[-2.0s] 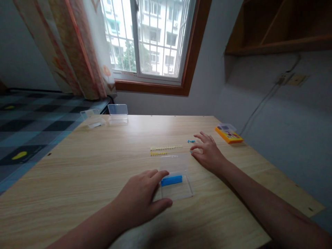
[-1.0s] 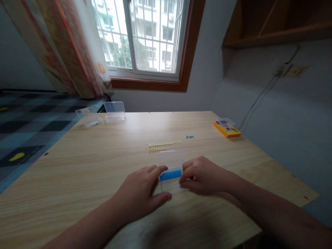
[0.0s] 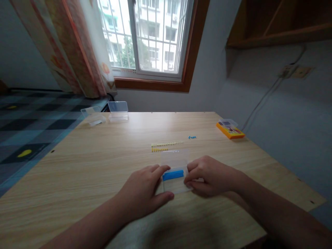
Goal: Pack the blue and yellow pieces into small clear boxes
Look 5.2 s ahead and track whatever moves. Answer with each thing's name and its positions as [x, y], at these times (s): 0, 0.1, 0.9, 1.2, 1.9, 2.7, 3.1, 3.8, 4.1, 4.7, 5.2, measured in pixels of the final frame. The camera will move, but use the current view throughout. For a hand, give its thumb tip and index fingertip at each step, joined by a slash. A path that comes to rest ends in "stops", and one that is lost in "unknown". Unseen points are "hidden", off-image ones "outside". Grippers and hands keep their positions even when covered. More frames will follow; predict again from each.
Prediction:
small blue piece: [185, 183] [187, 178] [185, 171] [185, 171] [184, 171] [184, 171] [184, 171] [184, 171] [184, 171] hidden hidden
small blue piece: hidden hidden hidden hidden hidden hidden [191, 141] [195, 147] [192, 172] [184, 183] [186, 184]
right hand: [192, 185]/[191, 190] [193, 180]/[196, 187] [190, 173]/[193, 179] [189, 174]/[193, 180] [190, 174]/[193, 180] [195, 141]/[191, 134] [194, 143]/[191, 142] [197, 147]/[195, 148] [194, 171]/[192, 175] [189, 183]/[184, 187] [192, 184]/[190, 191]

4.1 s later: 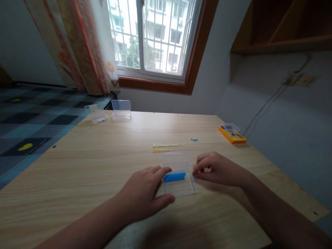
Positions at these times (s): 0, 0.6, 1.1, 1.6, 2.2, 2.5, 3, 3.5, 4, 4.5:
small blue piece: [193, 175] [185, 186] [187, 187] [186, 176] [186, 176] [186, 177] [185, 177] hidden hidden hidden
small blue piece: hidden hidden hidden hidden hidden hidden hidden [192, 139] [192, 145] [188, 179]
right hand: [196, 174]/[193, 178] [190, 186]/[184, 190] [193, 187]/[191, 194] [191, 179]/[193, 185] [191, 177]/[189, 182] [191, 178]/[194, 185] [201, 142]/[196, 140] [194, 146]/[191, 139] [194, 147]/[191, 146] [192, 181]/[188, 182]

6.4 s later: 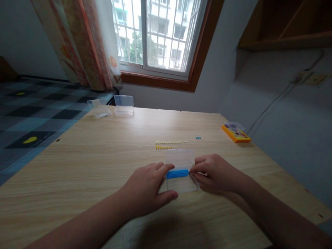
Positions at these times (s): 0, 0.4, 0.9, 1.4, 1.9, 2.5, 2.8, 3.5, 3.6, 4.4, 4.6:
small blue piece: hidden hidden hidden [197, 138] [197, 142] [199, 144] [204, 161] [187, 180] [188, 181] [189, 175] [189, 174]
right hand: [194, 175]/[192, 179] [194, 175]/[194, 180] [208, 138]/[204, 140] [200, 141]/[196, 136] [200, 142]/[198, 142] [201, 143]/[199, 145] [205, 160]/[202, 162] [192, 180]/[191, 185] [194, 179]/[191, 184] [196, 179]/[196, 186] [198, 178]/[190, 181]

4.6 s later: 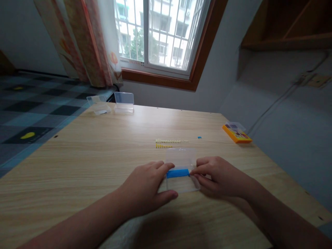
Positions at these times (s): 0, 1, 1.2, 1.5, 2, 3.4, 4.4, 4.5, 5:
right hand: [198, 178]/[190, 180] [210, 151]/[205, 155] [203, 169]/[197, 174] [197, 178]/[193, 183] [196, 179]/[192, 184] [209, 138]/[204, 135] [203, 137]/[198, 135] [201, 138]/[197, 135] [199, 138]/[197, 138]

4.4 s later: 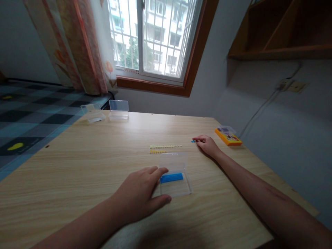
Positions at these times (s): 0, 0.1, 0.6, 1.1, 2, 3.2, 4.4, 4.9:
small blue piece: [192, 142] [193, 141] [192, 142] [184, 186] [183, 189] [184, 176] stops
right hand: [197, 142]/[192, 140] [195, 142]/[191, 139] [193, 143]/[191, 143] [191, 185]/[186, 191] [193, 191]/[191, 198] [191, 180]/[195, 185] stops

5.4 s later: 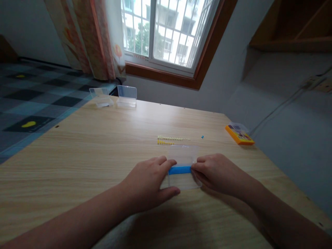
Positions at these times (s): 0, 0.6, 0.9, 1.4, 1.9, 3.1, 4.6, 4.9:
small blue piece: [202, 137] [202, 137] [202, 137] [202, 136] [205, 143] [190, 178] [191, 169] [191, 169]
right hand: [198, 173]/[200, 177] [197, 173]/[200, 178] [213, 137]/[208, 137] [205, 137]/[201, 135] [207, 145]/[204, 147] [198, 179]/[192, 184] [196, 171]/[195, 176] [195, 171]/[195, 177]

